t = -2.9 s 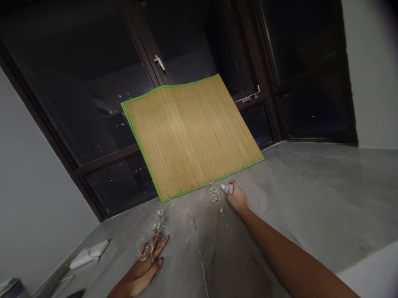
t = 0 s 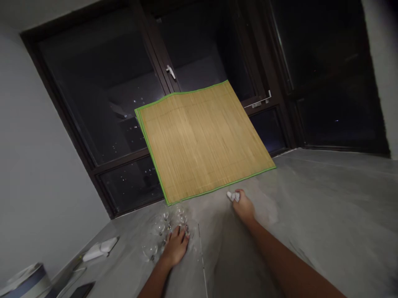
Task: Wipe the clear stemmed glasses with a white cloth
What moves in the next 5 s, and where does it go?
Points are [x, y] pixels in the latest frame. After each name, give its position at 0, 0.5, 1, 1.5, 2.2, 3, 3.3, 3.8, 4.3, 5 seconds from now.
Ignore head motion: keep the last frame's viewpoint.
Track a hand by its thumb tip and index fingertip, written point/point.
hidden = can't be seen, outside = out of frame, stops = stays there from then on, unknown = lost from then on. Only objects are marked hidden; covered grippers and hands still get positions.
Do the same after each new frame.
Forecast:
white cloth: [233, 196] [233, 197] [233, 197] [233, 197] [232, 197] [215, 206] [210, 213] [218, 202] [217, 204] [210, 214]
clear stemmed glass: [151, 252] [151, 252] [151, 252] [151, 252] [218, 224] [205, 212] [206, 217] [210, 214] [210, 214] [208, 218]
left hand: [188, 235]/[186, 227] [184, 240]/[184, 232] [181, 247]/[179, 235] [137, 271]/[126, 270] [212, 229]/[214, 228] [203, 220]/[202, 219] [202, 223]/[202, 220] [204, 224]/[206, 221] [203, 225]/[206, 220] [198, 229]/[202, 222]
right hand: [236, 199]/[236, 192] [236, 199]/[236, 192] [235, 199]/[236, 192] [235, 199]/[236, 192] [234, 198]/[235, 191] [214, 212]/[210, 196] [209, 217]/[203, 200] [218, 204]/[217, 189] [217, 202]/[219, 188] [210, 225]/[204, 202]

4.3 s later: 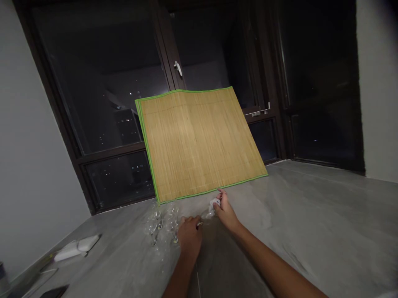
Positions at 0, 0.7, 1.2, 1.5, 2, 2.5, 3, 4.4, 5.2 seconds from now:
white cloth: [215, 205] [207, 215] [209, 221] [212, 215] [213, 209] [211, 209] [207, 215] [211, 214] [200, 219]
clear stemmed glass: [207, 214] [204, 218] [205, 223] [206, 220] [208, 216] [202, 212] [205, 216] [205, 203] [205, 203]
clear stemmed glass: [173, 227] [173, 227] [173, 227] [173, 227] [173, 227] [173, 227] [173, 227] [170, 222] [191, 223]
left hand: [199, 225]/[201, 220] [192, 229]/[197, 222] [195, 232]/[200, 230] [196, 229]/[200, 233] [198, 227]/[202, 231] [203, 222]/[204, 215] [207, 232]/[199, 211] [175, 222]/[171, 221] [193, 230]/[188, 212]
right hand: [215, 203]/[217, 189] [208, 225]/[201, 202] [212, 232]/[200, 206] [213, 225]/[203, 203] [212, 210]/[209, 195] [208, 209]/[209, 198] [203, 222]/[202, 210] [216, 217]/[215, 206] [203, 223]/[200, 206]

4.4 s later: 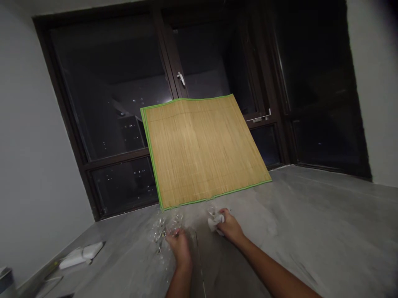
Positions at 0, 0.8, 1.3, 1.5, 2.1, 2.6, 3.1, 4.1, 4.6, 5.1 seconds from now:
white cloth: [216, 221] [206, 226] [214, 218] [212, 221] [212, 222] [206, 228] [212, 227] [233, 202] [235, 200] [236, 201]
clear stemmed glass: [175, 228] [196, 230] [205, 225] [204, 226] [205, 227] [202, 228] [207, 227] [213, 224] [217, 225] [217, 217]
left hand: [180, 229]/[176, 228] [198, 238]/[193, 219] [206, 235]/[199, 219] [208, 230]/[198, 220] [210, 232]/[202, 221] [203, 232]/[197, 219] [207, 235]/[204, 221] [212, 228]/[207, 219] [213, 239]/[215, 240] [225, 252]/[228, 239]
right hand: [221, 224]/[219, 213] [209, 231]/[204, 213] [217, 222]/[212, 207] [211, 224]/[209, 209] [213, 221]/[213, 206] [210, 236]/[202, 213] [214, 240]/[204, 215] [231, 199]/[237, 192] [233, 197]/[241, 191] [234, 198]/[242, 192]

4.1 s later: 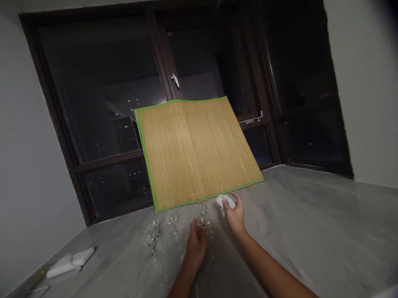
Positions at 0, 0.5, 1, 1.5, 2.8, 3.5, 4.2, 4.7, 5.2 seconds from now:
white cloth: [225, 202] [227, 200] [228, 201] [224, 202] [196, 232] [201, 225] [196, 239] [197, 229] [226, 200]
clear stemmed glass: [150, 241] [150, 241] [150, 241] [148, 239] [189, 232] [192, 228] [192, 237] [189, 231] [186, 226]
left hand: [205, 229]/[200, 220] [206, 240]/[208, 241] [217, 252]/[221, 239] [148, 232]/[130, 233] [180, 224]/[184, 223] [179, 226]/[187, 228] [185, 228]/[191, 235] unknown
right hand: [223, 199]/[230, 192] [226, 198]/[233, 191] [226, 198]/[234, 192] [222, 201]/[229, 192] [197, 238]/[189, 223] [200, 228]/[196, 213] [193, 253]/[187, 220] [195, 235]/[192, 214] [225, 200]/[231, 191]

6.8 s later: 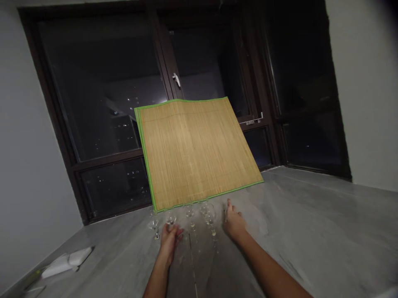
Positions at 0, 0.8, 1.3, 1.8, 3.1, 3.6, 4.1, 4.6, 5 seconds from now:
white cloth: [240, 215] [197, 226] [200, 219] [199, 229] [191, 228] [192, 234] [195, 231] [223, 199] [224, 205]
clear stemmed glass: [172, 221] [189, 227] [188, 224] [191, 226] [187, 228] [187, 232] [189, 232] [191, 224] [190, 225]
left hand: [177, 224]/[170, 221] [192, 238]/[196, 232] [182, 232]/[182, 221] [184, 235]/[186, 221] [184, 235]/[186, 224] [183, 239]/[187, 228] [184, 227]/[187, 230] [196, 234]/[192, 229] [196, 231]/[193, 232]
right hand: [231, 220]/[229, 200] [202, 236]/[191, 216] [207, 230]/[197, 210] [200, 225]/[195, 211] [201, 226]/[194, 220] [201, 245]/[189, 215] [191, 238]/[189, 213] [220, 202]/[230, 186] [225, 206]/[230, 193]

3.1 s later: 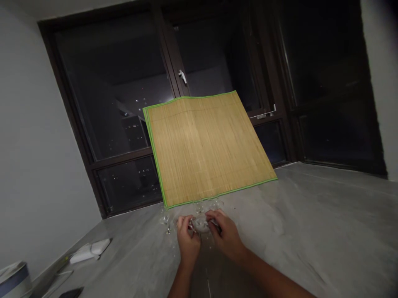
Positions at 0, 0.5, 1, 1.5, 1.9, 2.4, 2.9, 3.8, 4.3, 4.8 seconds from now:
white cloth: [201, 224] [203, 230] [206, 227] [234, 196] [235, 202] [234, 205] [235, 206] [238, 198] [204, 227] [209, 217]
clear stemmed glass: [166, 222] [166, 222] [166, 222] [166, 222] [166, 222] [166, 222] [166, 222] [169, 213] [195, 230] [195, 228]
left hand: [194, 231]/[197, 221] [194, 235]/[197, 224] [195, 223]/[197, 226] [206, 230]/[203, 225] [206, 228]/[203, 228] [198, 228]/[198, 230] [165, 228]/[155, 226] [170, 221]/[166, 217] [189, 229]/[191, 234] unknown
right hand: [211, 223]/[205, 217] [212, 242]/[199, 212] [202, 235]/[199, 209] [231, 199]/[241, 183] [236, 204]/[240, 190] [236, 206]/[241, 194] [236, 206]/[242, 194] [238, 201]/[244, 190] [209, 237]/[200, 216] [208, 224]/[206, 206]

